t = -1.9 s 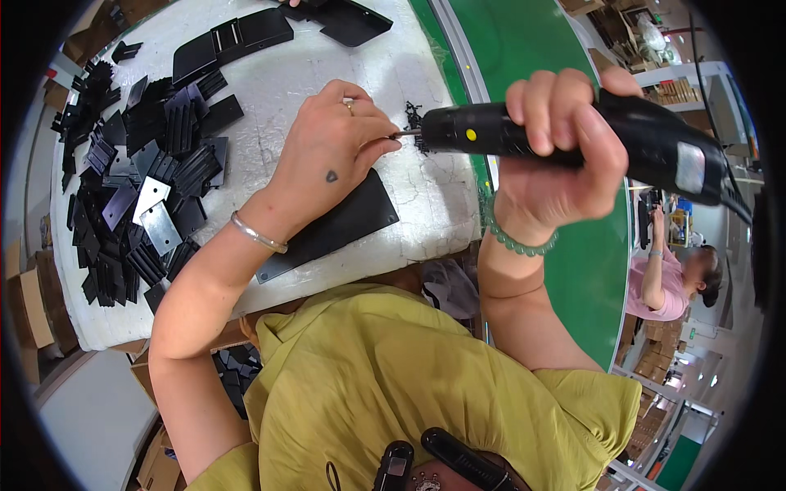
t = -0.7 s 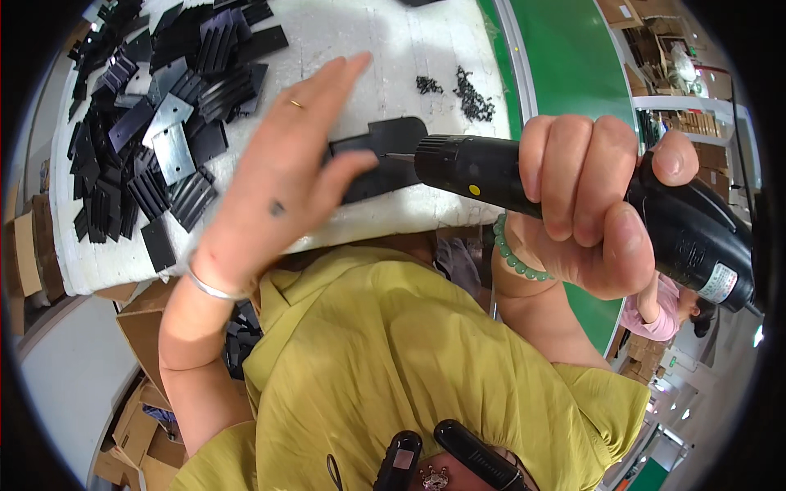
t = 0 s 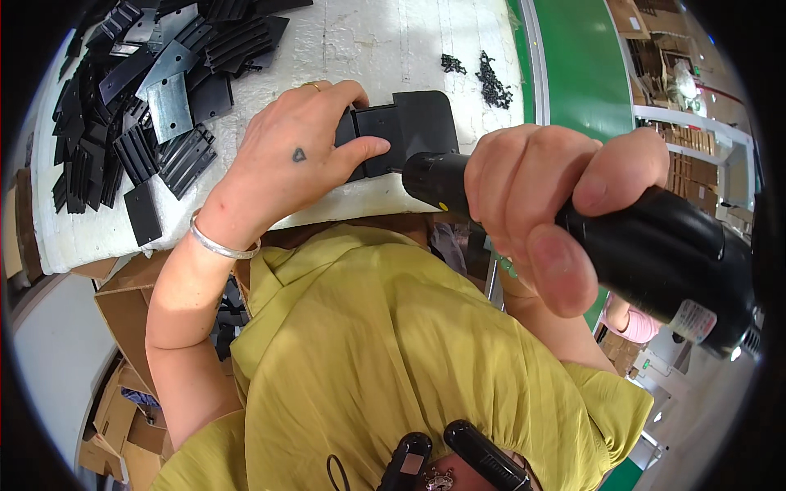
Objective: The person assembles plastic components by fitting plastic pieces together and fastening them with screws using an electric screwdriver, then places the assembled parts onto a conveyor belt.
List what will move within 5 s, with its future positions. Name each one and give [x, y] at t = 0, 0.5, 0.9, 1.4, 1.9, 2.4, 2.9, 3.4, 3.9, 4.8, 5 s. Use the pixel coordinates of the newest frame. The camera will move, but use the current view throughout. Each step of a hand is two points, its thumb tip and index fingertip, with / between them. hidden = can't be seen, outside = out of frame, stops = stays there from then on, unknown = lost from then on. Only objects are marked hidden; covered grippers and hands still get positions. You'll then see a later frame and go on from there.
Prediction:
black electric screwdriver: [583, 227] [574, 206] [614, 123] [575, 178] [504, 83] [583, 115] [630, 121] [613, 87] [658, 129] [639, 147] [631, 147]
black plastic folding stand: [381, 137] [382, 133] [369, 7] [438, 183] [22, 204] [42, 198] stops
black plastic folding stand: outside outside outside outside outside outside outside [370, 135] stops
small black plastic cover plate: hidden hidden hidden hidden hidden hidden hidden hidden hidden [250, 37] [283, 56]
left hand: [377, 142]/[358, 104] [379, 137]/[360, 102] [350, 51]/outside [218, 170]/[298, 156] [25, 230]/[25, 217] outside outside [375, 148]/[396, 72] [470, 79]/[475, 67] [247, 55]/[239, 28] [281, 53]/[289, 10]
right hand: [535, 241]/[609, 187] [481, 218]/[561, 163] [609, 146]/[601, 46] [482, 228]/[510, 91] [491, 58]/[464, 4] [554, 96]/[540, 49] [631, 98]/[636, 76] [606, 54]/[614, 46] [669, 129]/[689, 99] [657, 149]/[682, 91] [661, 155]/[685, 96]

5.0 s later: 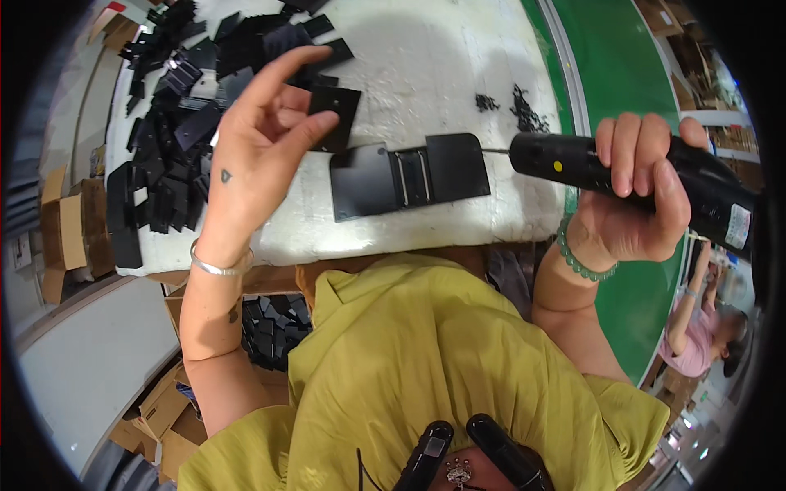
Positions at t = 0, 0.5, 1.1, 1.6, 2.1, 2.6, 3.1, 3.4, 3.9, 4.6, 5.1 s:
black electric screwdriver: [639, 174] [629, 181] [618, 179] [555, 167] [503, 143] [567, 134] [623, 88] [647, 115] [674, 152] [667, 204] [565, 260]
black plastic folding stand: [411, 177] [411, 177] [417, 174] [417, 183] [414, 184] [418, 183] [437, 174] [437, 174] [437, 174] [437, 174] [419, 177]
small black plastic cover plate: [332, 118] [412, 177] [409, 174] [414, 175] [416, 174] [412, 177] [417, 168] [417, 168] [417, 168] [417, 175] [417, 180]
left hand: [330, 114]/[330, 76] [407, 173]/[404, 152] [411, 177]/[397, 136] [423, 183]/[407, 148] [428, 183]/[407, 150] [424, 190]/[409, 157] [425, 174]/[417, 127] [450, 141]/[450, 109] [493, 110]/[491, 96] [475, 165]/[472, 147] [411, 165]/[394, 125]
right hand: [670, 177]/[689, 103] [660, 185]/[681, 129] [662, 201]/[687, 126] [534, 172]/[526, 63] [455, 145]/[458, 72] [473, 138]/[502, 81] [599, 60]/[611, 47] [638, 87]/[652, 71] [698, 149]/[716, 107] [677, 242]/[724, 187] [559, 288]/[613, 230]

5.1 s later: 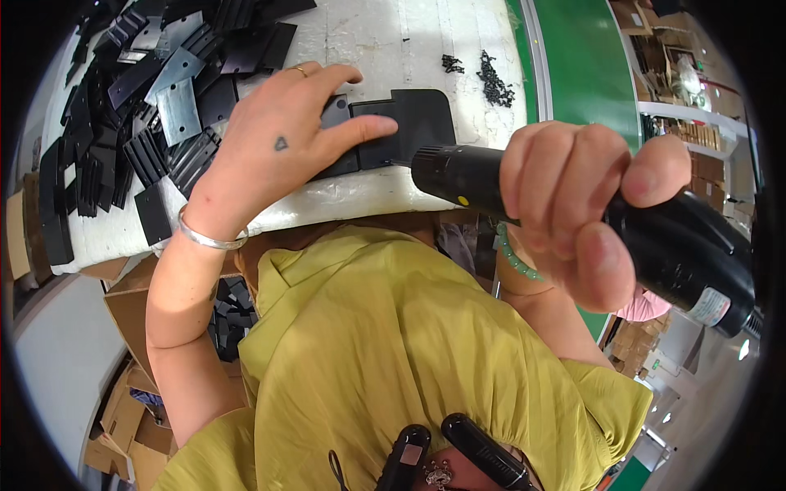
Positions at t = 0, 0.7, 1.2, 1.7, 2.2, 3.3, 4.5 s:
black electric screwdriver: [596, 215] [547, 229] [609, 130] [584, 108] [503, 97] [619, 112] [616, 52]
black plastic folding stand: [378, 135] [379, 137] [357, 26] [429, 86] hidden hidden hidden
small black plastic cover plate: [376, 137] [377, 135] [340, 61] hidden hidden hidden hidden
left hand: [368, 123]/[350, 80] [380, 141]/[357, 102] [351, 65]/[321, 20] [194, 79]/[298, 70] [57, 217]/[65, 223] [159, 18]/[154, 2] [368, 128]/[378, 51]
right hand: [583, 247]/[653, 183] [465, 262]/[547, 211] [616, 116]/[620, 43] [471, 170]/[494, 69] [482, 93]/[446, 19] [614, 95]/[599, 44] [625, 33]/[623, 6]

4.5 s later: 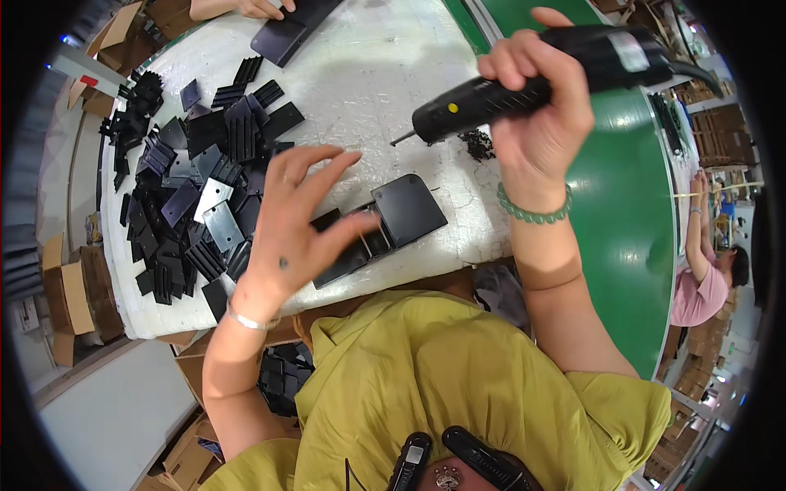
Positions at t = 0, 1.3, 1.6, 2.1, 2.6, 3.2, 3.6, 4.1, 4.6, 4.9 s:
black electric screwdriver: [547, 74] [541, 264] [493, 282] [535, 209] [526, 205] [525, 204] [519, 205] [494, 233] [455, 251] [439, 252]
small black plastic cover plate: hidden hidden hidden [199, 228] [368, 229] [369, 235] [370, 234] [370, 231] [377, 227] [376, 227]
left hand: [365, 220]/[353, 157] [368, 215]/[361, 214] [355, 225]/[341, 193] [208, 216]/[197, 210] [355, 228]/[357, 201] [364, 231]/[371, 193] [370, 262]/[371, 205] [373, 248]/[343, 186] [389, 237]/[373, 200] [389, 236]/[373, 201]
right hand: [544, 48]/[536, 14] [592, 329]/[663, 259] [540, 342]/[612, 268] [585, 225]/[618, 122] [598, 232]/[617, 158] [592, 226]/[609, 151] [587, 231]/[603, 154] [538, 254]/[554, 162] [456, 255]/[437, 138] [436, 256]/[408, 149]

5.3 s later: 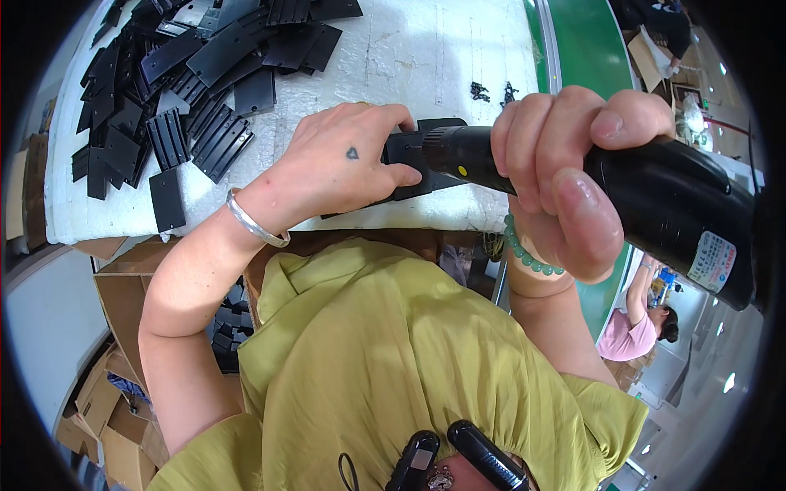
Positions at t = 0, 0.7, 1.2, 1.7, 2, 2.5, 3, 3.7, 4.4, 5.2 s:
black electric screwdriver: [596, 184] [583, 169] [584, 171] [630, 120] [619, 113] [661, 170] [646, 222] [596, 255] [620, 177] [578, 146]
black plastic folding stand: [405, 164] [408, 163] [414, 161] [432, 154] [432, 154] [432, 154] [432, 154] [416, 154] [410, 48] [446, 113]
small black plastic cover plate: [404, 157] [406, 156] [410, 153] [432, 153] [432, 153] [432, 153] [432, 153] [415, 152] [394, 87] hidden
left hand: [408, 171]/[400, 133] [411, 170]/[401, 134] [414, 168]/[405, 131] [412, 152]/[416, 104] [445, 122]/[448, 95] [491, 113]/[495, 102] [449, 104]/[469, 44] [416, 159]/[401, 119] [403, 83]/[376, 36] [315, 237]/[325, 162]
right hand: [567, 186]/[615, 91] [546, 156]/[578, 82] [544, 161]/[588, 108] [617, 91]/[629, 81] [606, 85]/[620, 81] [676, 166]/[694, 142] [654, 251]/[697, 204] [542, 266]/[602, 228] [631, 167]/[632, 105] [525, 196]/[505, 95]

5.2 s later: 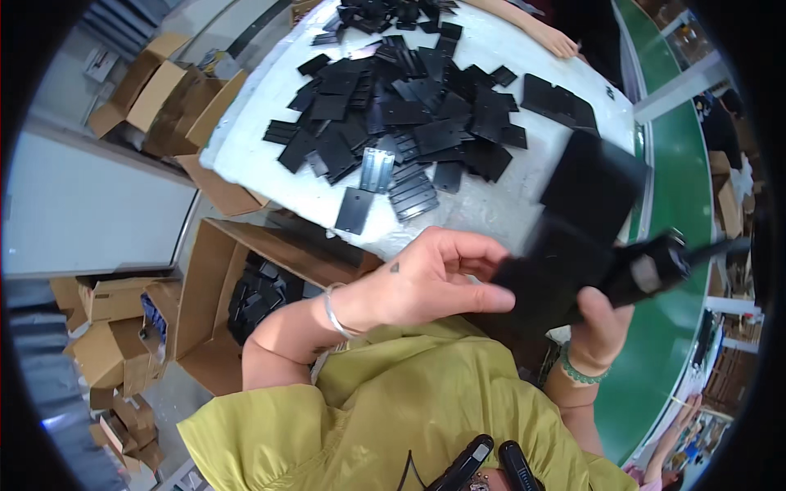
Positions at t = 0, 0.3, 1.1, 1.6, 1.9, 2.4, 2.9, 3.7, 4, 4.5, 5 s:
black electric screwdriver: [632, 275] [609, 262] [672, 325] [675, 271] [680, 280] [692, 309] [687, 322] [674, 306] [657, 286] [640, 256] [633, 249]
black plastic folding stand: [567, 239] [233, 109] [278, 109] stops
black plastic folding stand: [559, 103] [559, 103] [554, 103] [528, 263] [524, 264] stops
left hand: [483, 279]/[502, 241] [219, 125]/[226, 124] [540, 114]/[560, 85] [498, 275]/[542, 233] [544, 267]/[576, 219] [596, 248]/[600, 242] [590, 251]/[597, 244] [546, 206]/[547, 206] [527, 215]/[530, 214] [526, 262]/[515, 232] [527, 261]/[520, 233]
right hand: [596, 297]/[601, 237] [606, 249]/[602, 212] [670, 315]/[676, 289] [674, 247]/[684, 239] [683, 260]/[693, 247] [704, 314]/[725, 289] [698, 350]/[727, 322] [682, 329]/[716, 292] [645, 287]/[673, 238] [617, 256]/[636, 207] [612, 243]/[630, 206]

